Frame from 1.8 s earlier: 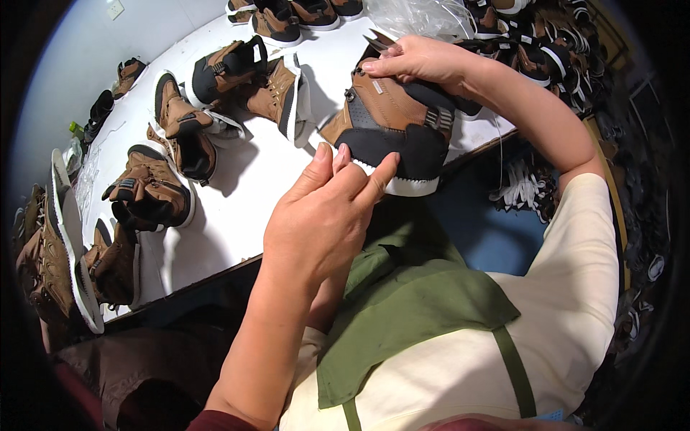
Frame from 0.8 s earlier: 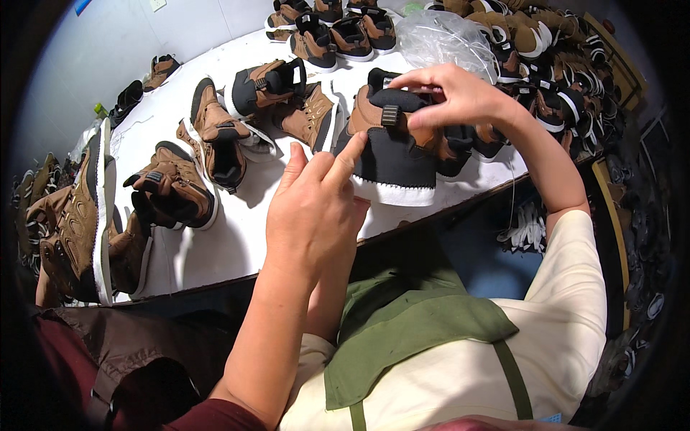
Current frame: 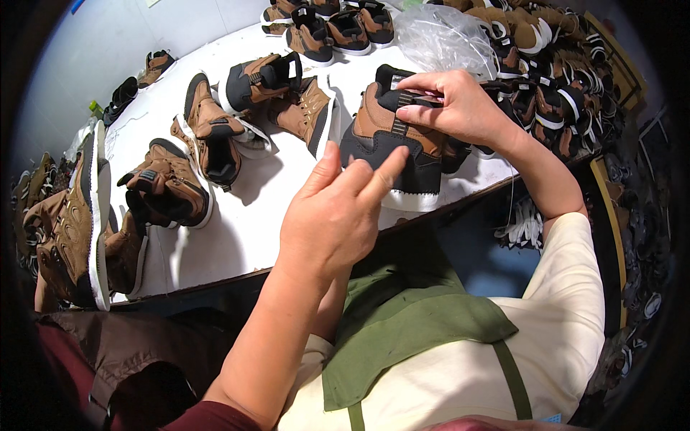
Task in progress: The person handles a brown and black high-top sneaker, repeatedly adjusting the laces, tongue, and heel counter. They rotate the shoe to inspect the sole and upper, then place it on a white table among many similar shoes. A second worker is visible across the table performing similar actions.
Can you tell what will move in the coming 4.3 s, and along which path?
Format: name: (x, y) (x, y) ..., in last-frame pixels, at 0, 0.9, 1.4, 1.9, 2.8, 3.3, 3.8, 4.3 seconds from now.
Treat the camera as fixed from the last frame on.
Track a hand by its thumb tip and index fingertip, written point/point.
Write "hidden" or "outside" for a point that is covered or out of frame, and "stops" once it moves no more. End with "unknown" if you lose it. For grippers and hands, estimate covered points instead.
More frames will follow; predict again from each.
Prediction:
brown and black high-top sneaker: (394, 140) (385, 144) (387, 146) (386, 147) (380, 150) stops
metal thread snips: (427, 97) (416, 100) (416, 99) (416, 98) (409, 108) stops
left hand: (375, 191)/(393, 147) (288, 160)/(320, 141) (322, 158)/(352, 141) (321, 159)/(354, 141) (338, 165)/(355, 151) stops
right hand: (402, 112)/(400, 90) (392, 118)/(394, 95) (392, 119)/(395, 97) (392, 119)/(394, 94) (397, 124)/(389, 100) (397, 126)/(389, 104) stops

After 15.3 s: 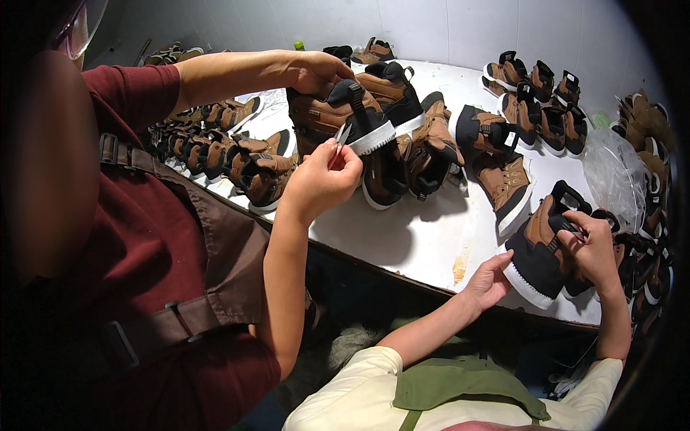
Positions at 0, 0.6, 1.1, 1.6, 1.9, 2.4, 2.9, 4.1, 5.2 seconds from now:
brown and black high-top sneaker: (544, 249) (547, 231) (556, 231) (559, 229) (555, 232) (550, 241) (551, 236) (547, 235) (560, 249)
metal thread snips: (576, 231) (576, 198) (590, 195) (595, 194) (588, 202) (579, 217) (575, 214) (572, 207) (565, 307)
left hand: (509, 251)/(519, 246) (509, 249)/(512, 246) (530, 252)/(531, 241) (535, 251)/(536, 240) (531, 244)/(534, 235) (513, 227)/(515, 222) (525, 238)/(528, 246) (518, 237)/(525, 232) (524, 282)/(524, 259)
right hand: (564, 234)/(567, 218) (560, 205)/(564, 196) (572, 202)/(571, 193) (576, 200)/(574, 191) (570, 205)/(569, 196) (563, 218)/(565, 206) (565, 215)/(566, 205) (560, 211)/(561, 198) (559, 292)/(569, 290)

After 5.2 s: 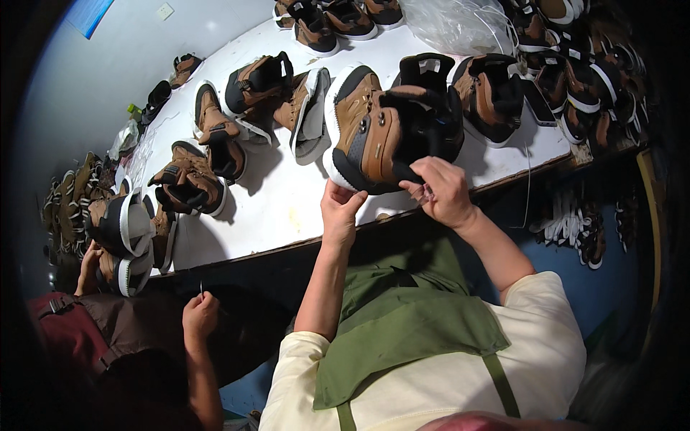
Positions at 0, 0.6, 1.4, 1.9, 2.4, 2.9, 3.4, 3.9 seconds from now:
brown and black high-top sneaker: (379, 135) (380, 138) (371, 140) (364, 134) (366, 131) (366, 131) (365, 138) (362, 140)
metal thread snips: (427, 192) (431, 220) (433, 187) (435, 133) (442, 137) (461, 162) (473, 173) (463, 180)
brown and black high-top sneaker: (303, 113) (303, 113) (303, 113) (303, 113) (303, 113) (303, 113) (290, 116) (280, 125)
left hand: (364, 192)/(352, 169) (351, 187)/(346, 165) (338, 190)/(343, 159) (341, 183)/(349, 159) (340, 182)/(349, 162) (317, 158)/(291, 145) (260, 154)/(257, 147) (274, 173)/(282, 169)
right hand: (407, 181)/(417, 172) (414, 209)/(422, 201) (406, 177)/(413, 164) (402, 133)/(409, 120) (410, 135)/(416, 122) (423, 155)/(431, 139) (431, 168)/(440, 147) (422, 175)/(432, 154)

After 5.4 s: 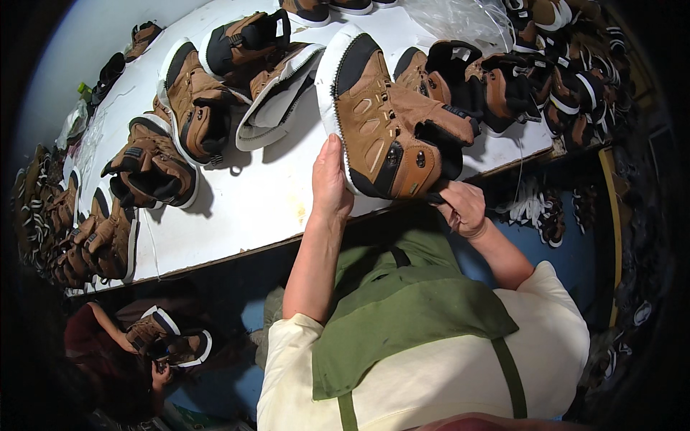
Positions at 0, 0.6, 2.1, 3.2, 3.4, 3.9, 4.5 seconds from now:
brown and black high-top sneaker: (386, 124) (391, 122) (395, 123) (397, 139) (382, 147) (355, 148) (355, 165)
metal thread snips: (454, 219) (467, 201) (463, 217) (446, 245) (436, 251) (476, 206) (431, 164)
left hand: (331, 134)/(354, 125) (346, 131)/(365, 118) (346, 135)/(368, 129) (343, 134)/(361, 134) (336, 130)/(343, 126) (310, 125)/(334, 124) (305, 148)/(332, 145)
right hand: (434, 201)/(439, 190) (444, 189)/(452, 177) (445, 193)/(453, 188) (430, 221)/(432, 212) (420, 231)/(422, 220) (443, 192)/(444, 178) (404, 171)/(412, 182)

